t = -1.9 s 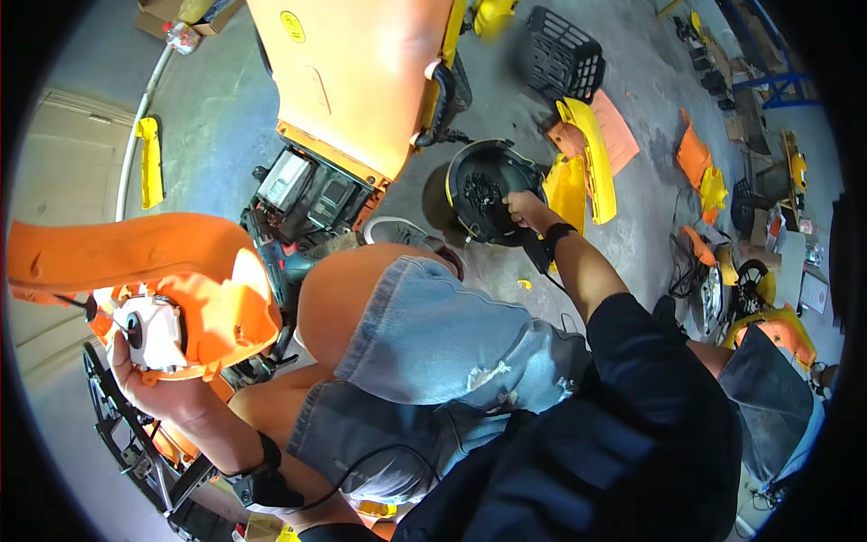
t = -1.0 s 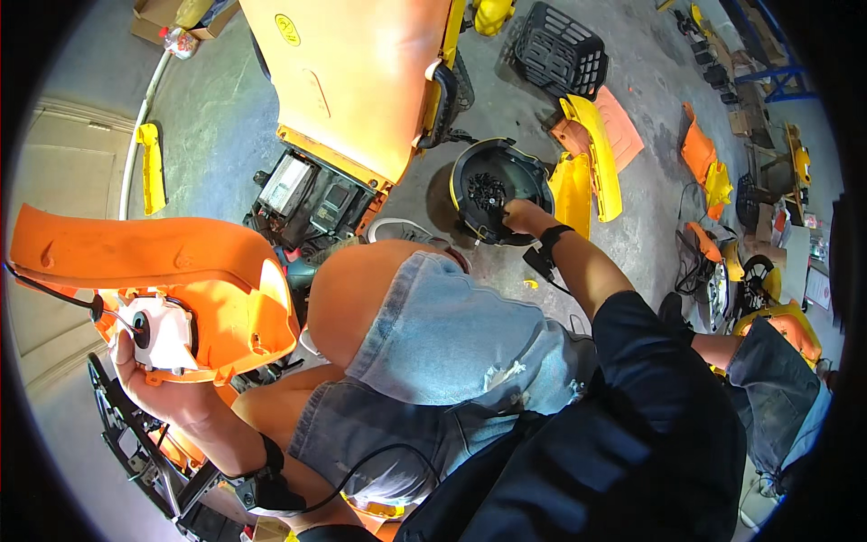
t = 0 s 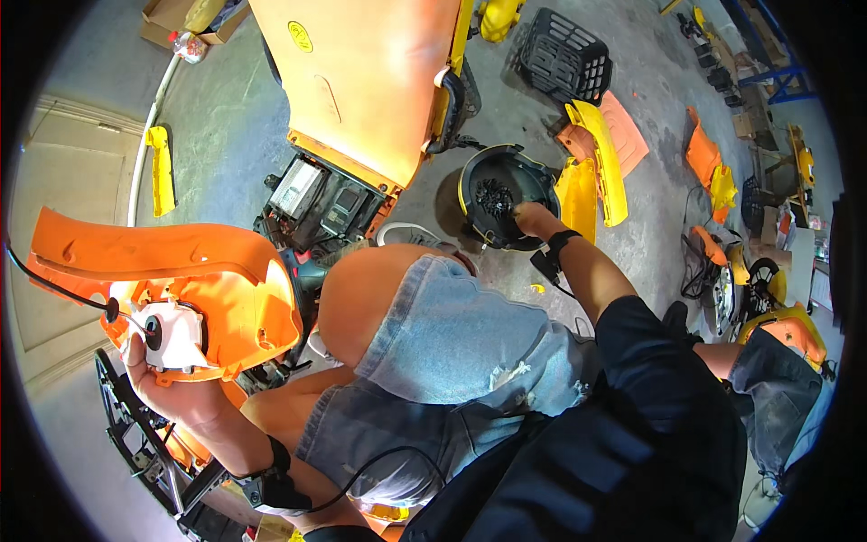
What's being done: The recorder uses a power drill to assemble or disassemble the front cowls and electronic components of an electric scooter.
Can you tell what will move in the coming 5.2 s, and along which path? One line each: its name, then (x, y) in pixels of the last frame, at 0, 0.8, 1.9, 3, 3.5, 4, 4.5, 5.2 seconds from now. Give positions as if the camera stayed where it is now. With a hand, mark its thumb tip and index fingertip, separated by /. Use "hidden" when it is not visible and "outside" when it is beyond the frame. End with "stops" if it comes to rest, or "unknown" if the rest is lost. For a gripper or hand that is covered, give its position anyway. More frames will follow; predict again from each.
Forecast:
orange plastic cowl with white light unit and cable: (194, 294) (197, 290) (165, 246) (156, 240) (134, 252) (128, 247) (123, 253) (136, 231)
left hand: (135, 343)/(135, 308) (145, 337)/(140, 306) (160, 303)/(164, 262) (184, 265)/(177, 250) (172, 283)/(152, 271) (175, 278)/(149, 272) (169, 284)/(145, 270) (192, 279)/(159, 260)
right hand: (518, 215)/(515, 216) (513, 209)/(511, 206) (521, 155)/(524, 162) (87, 238)/(101, 258) (133, 290)/(142, 284) (149, 282)/(153, 270) (149, 276)/(152, 258) (156, 268)/(176, 246)

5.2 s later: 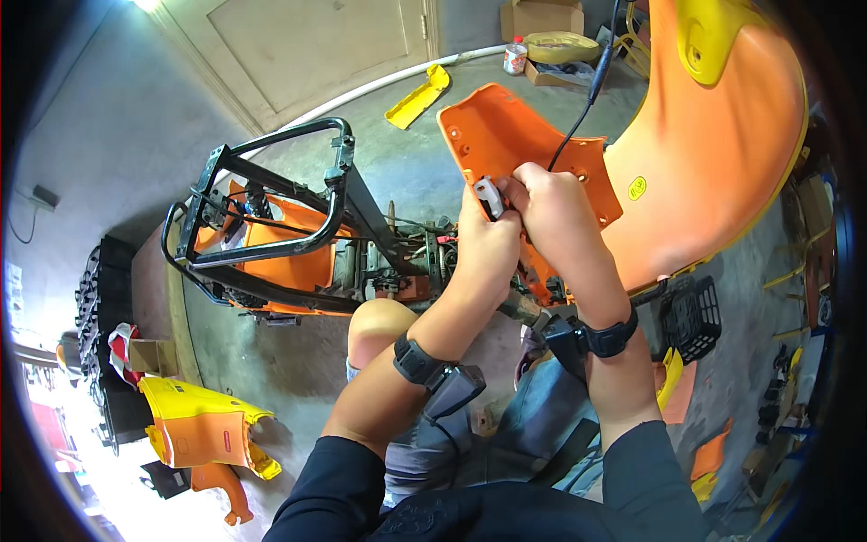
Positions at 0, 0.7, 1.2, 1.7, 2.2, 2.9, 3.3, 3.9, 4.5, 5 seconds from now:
orange plastic cowl with white light unit and cable: (522, 153) (520, 157) (524, 156) (527, 153) (510, 162) (520, 165) (521, 171) (524, 172) (521, 165) (521, 157)
left hand: (512, 215)/(506, 180) (514, 217)/(506, 183) (516, 219)/(509, 186) (516, 221)/(513, 185) (489, 206)/(486, 177) (481, 203)/(489, 189) (481, 210)/(486, 189) (493, 213)/(496, 182) (508, 225)/(506, 170) (511, 222)/(509, 175)
right hand: (505, 181)/(524, 191) (511, 186)/(517, 182) (518, 198)/(515, 188) (510, 185)/(528, 190) (512, 165)/(516, 182) (492, 198)/(499, 193) (487, 197)/(494, 191) (495, 212)/(498, 206) (514, 197)/(517, 186) (513, 188)/(523, 188)

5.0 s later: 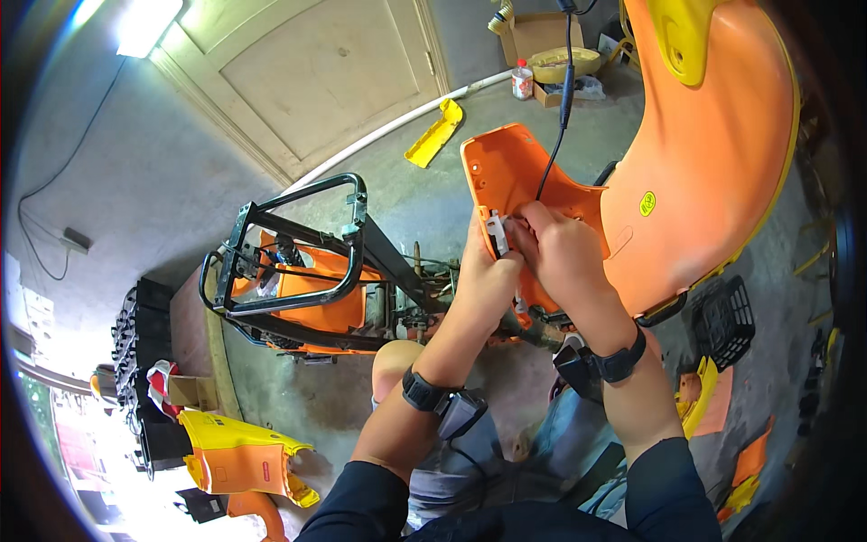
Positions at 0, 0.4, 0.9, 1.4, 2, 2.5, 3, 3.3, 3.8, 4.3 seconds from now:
left hand: (518, 258)/(512, 212) (516, 261)/(512, 220) (512, 259)/(507, 208) (500, 268)/(501, 222) (508, 263)/(509, 214) (507, 260)/(509, 215) (511, 264)/(492, 190) (512, 264)/(491, 193) (512, 264)/(484, 188) (519, 265)/(513, 203)
right hand: (516, 225)/(526, 224) (517, 231)/(523, 224) (511, 233)/(525, 234) (509, 242)/(520, 235) (513, 238)/(519, 228) (507, 234)/(515, 228) (511, 231)/(518, 223) (515, 230)/(521, 226) (517, 237)/(524, 230) (525, 237)/(523, 225)

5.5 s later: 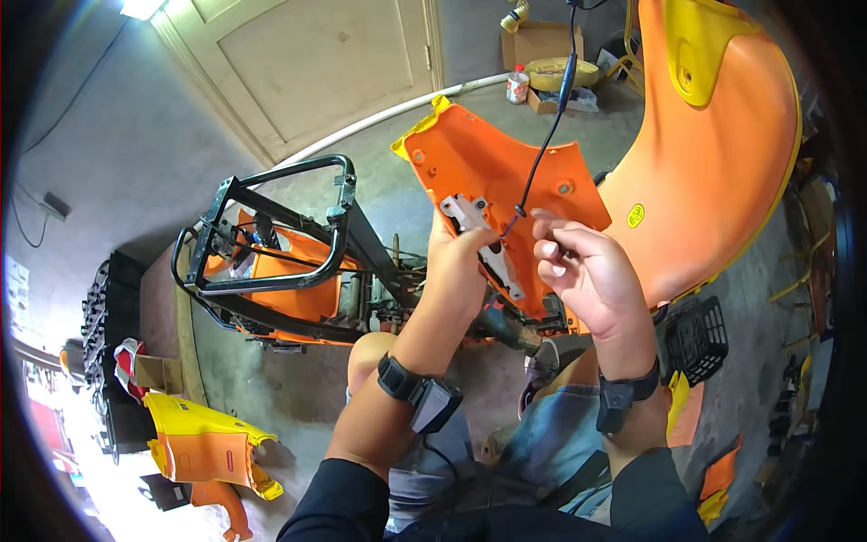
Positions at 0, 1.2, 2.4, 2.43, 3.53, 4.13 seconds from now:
orange plastic cowl with white light unit and cable: (494, 194) (464, 172) (473, 167) (474, 167) (468, 167) (469, 173)
small black screw: (559, 249) (576, 226) (546, 226) (547, 226) (543, 229) hidden
left hand: (487, 229)/(476, 198) (456, 204)/(466, 196) (496, 209)/(500, 201) (497, 208)/(500, 201) (498, 209)/(495, 194) (494, 213)/(495, 204)
right hand: (560, 224)/(540, 216) (592, 206)/(562, 218) (557, 219)/(556, 218) (557, 219)/(557, 218) (546, 227)/(559, 231) (539, 229)/(559, 235)

